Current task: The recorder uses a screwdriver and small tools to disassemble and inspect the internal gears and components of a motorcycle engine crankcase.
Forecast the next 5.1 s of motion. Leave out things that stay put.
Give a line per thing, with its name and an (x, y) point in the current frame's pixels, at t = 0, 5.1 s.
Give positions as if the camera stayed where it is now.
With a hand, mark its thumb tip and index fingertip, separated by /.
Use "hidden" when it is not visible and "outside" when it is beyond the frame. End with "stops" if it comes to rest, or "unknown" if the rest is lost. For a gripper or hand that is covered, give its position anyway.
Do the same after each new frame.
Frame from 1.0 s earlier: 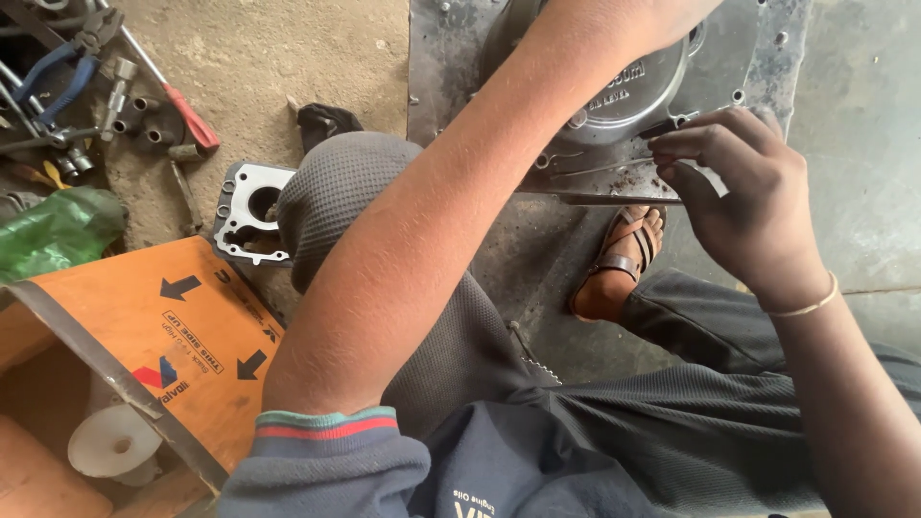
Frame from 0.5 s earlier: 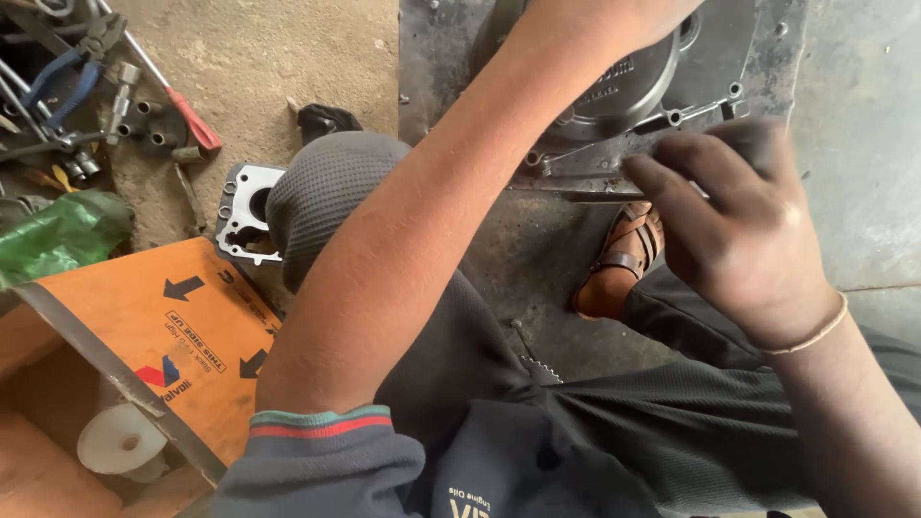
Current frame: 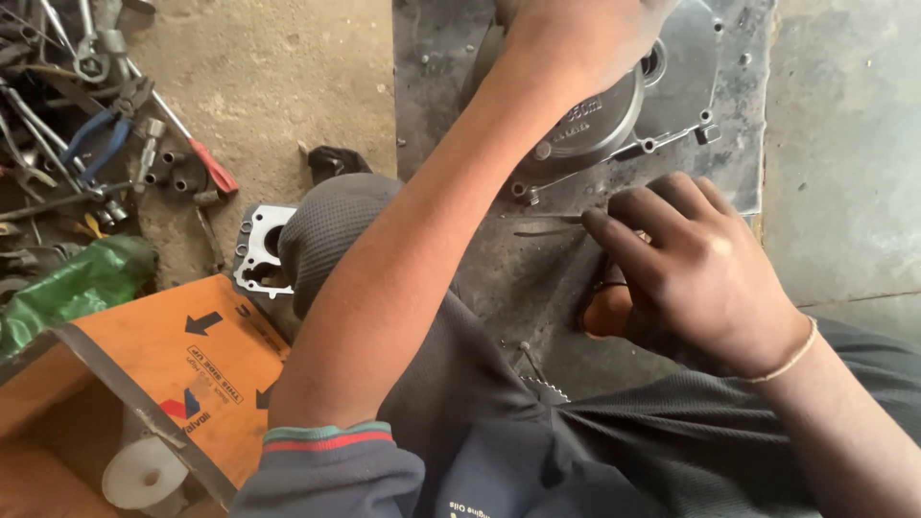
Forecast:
flat screwdriver with dark red handle: (576, 219) (646, 196)
right hand: (615, 289)/(592, 216) (670, 206)/(660, 181)

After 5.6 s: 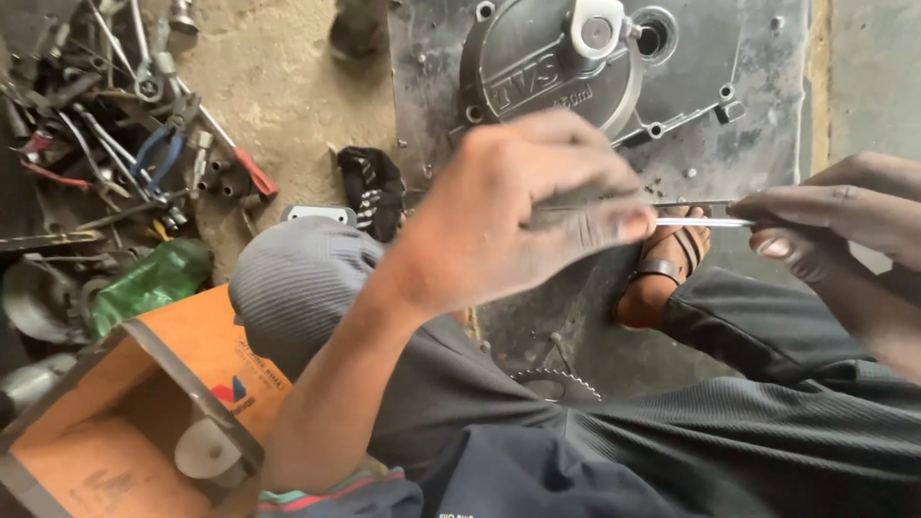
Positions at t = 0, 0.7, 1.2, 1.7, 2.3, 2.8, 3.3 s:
grey TVS engine crankcase cover with lever: (597, 65) (597, 65) (597, 65) (597, 65) (597, 65) (581, 45) (566, 27)
flat screwdriver with dark red handle: (727, 223) (792, 179) (774, 187) (781, 158) (682, 204) (676, 210) (643, 191)
left hand: (638, 226)/(621, 199) (555, 281)/(532, 261) (587, 301)/(535, 275) (592, 239)/(538, 212) (569, 180)/(629, 6) unknown
right hand: (751, 249)/(736, 208) (823, 193)/(821, 175) (790, 199)/(796, 173) (779, 176)/(799, 166) (694, 220)/(727, 219) (697, 229)/(718, 223) (646, 226)/(664, 199)

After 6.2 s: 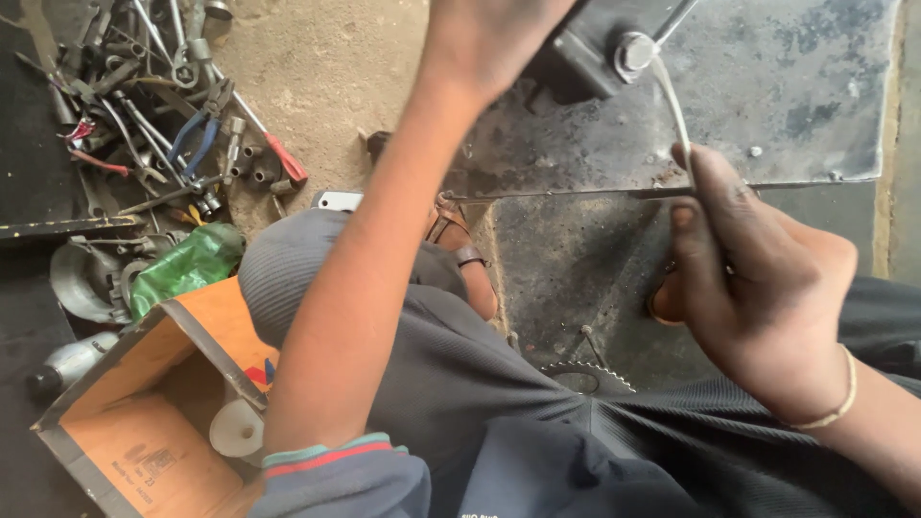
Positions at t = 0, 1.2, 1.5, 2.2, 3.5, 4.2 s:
flat screwdriver with dark red handle: (685, 151) (785, 142) (779, 144) (700, 183) (826, 120) (805, 107)
right hand: (683, 202)/(688, 136) (763, 201)/(802, 133) (753, 205)/(795, 129) (698, 248)/(714, 180) (832, 151)/(849, 119) (820, 152)/(831, 118)

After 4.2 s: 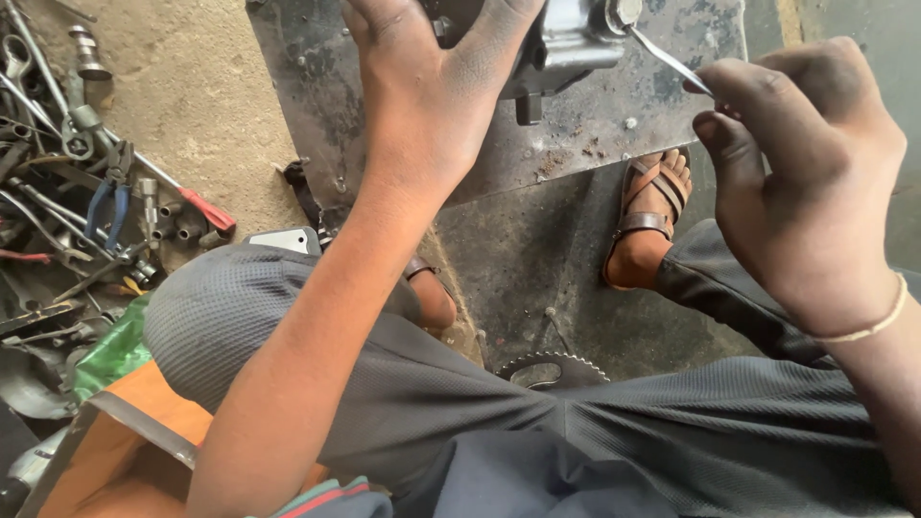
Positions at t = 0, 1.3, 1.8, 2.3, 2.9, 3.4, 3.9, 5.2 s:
flat screwdriver with dark red handle: (701, 86) (639, 111) (620, 171) (645, 204) (691, 184) (696, 174) (696, 196) (647, 166)
left hand: (528, 12)/outside outside outside outside outside (548, 14)/outside (646, 250)/(662, 176) (528, 197)/(506, 142)
right hand: (728, 127)/(727, 95) (651, 154)/(651, 103) (643, 205)/(626, 160) (674, 224)/(625, 208) (707, 185)/(696, 262) (722, 160)/(734, 255) (675, 199)/(683, 252) (653, 185)/(645, 153)

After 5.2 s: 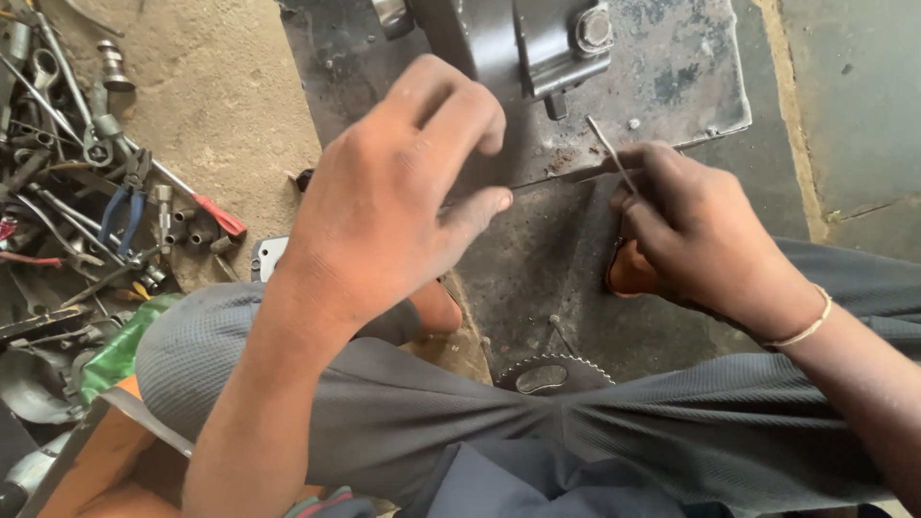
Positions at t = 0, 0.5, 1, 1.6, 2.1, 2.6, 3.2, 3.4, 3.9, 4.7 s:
flat screwdriver with dark red handle: (625, 176) (671, 127) (604, 189) (606, 160) (591, 153) (568, 185) (598, 155) (598, 176) (576, 235) (570, 189)
left hand: (505, 205)/(480, 152) (491, 184)/(471, 85) (484, 177)/(453, 81) (484, 169)/(433, 100) (488, 173)/(440, 112) (490, 168)/(436, 100) (499, 175)/(441, 118) (465, 150)/(400, 93) (361, 97)/(287, 70) (379, 122)/(329, 73)
right hand: (630, 195)/(623, 163) (685, 139)/(693, 132) (617, 210)/(632, 211) (614, 183)/(634, 188) (601, 182)/(614, 184) (595, 207)/(609, 205) (605, 186)/(622, 188) (596, 222)/(613, 219) (593, 247)/(595, 237) (595, 231)/(570, 193)

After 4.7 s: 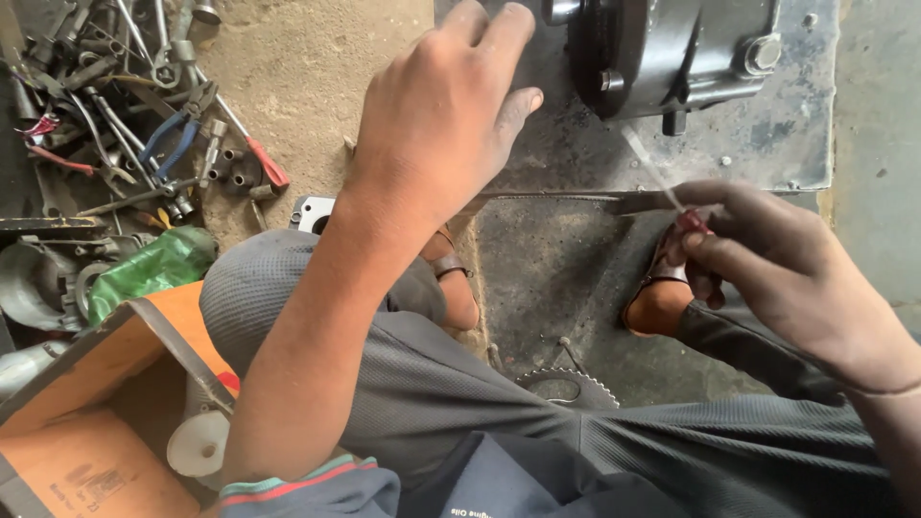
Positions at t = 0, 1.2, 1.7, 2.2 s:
flat screwdriver with dark red handle: (673, 201) (681, 195) (696, 196) (913, 105)
left hand: (535, 93)/(513, 34) (595, 98)/(596, 64) (595, 106)/(589, 79) (581, 121)/(577, 54)
right hand: (690, 245)/(669, 206) (685, 245)/(707, 193) (695, 248)/(723, 203) (916, 143)/outside

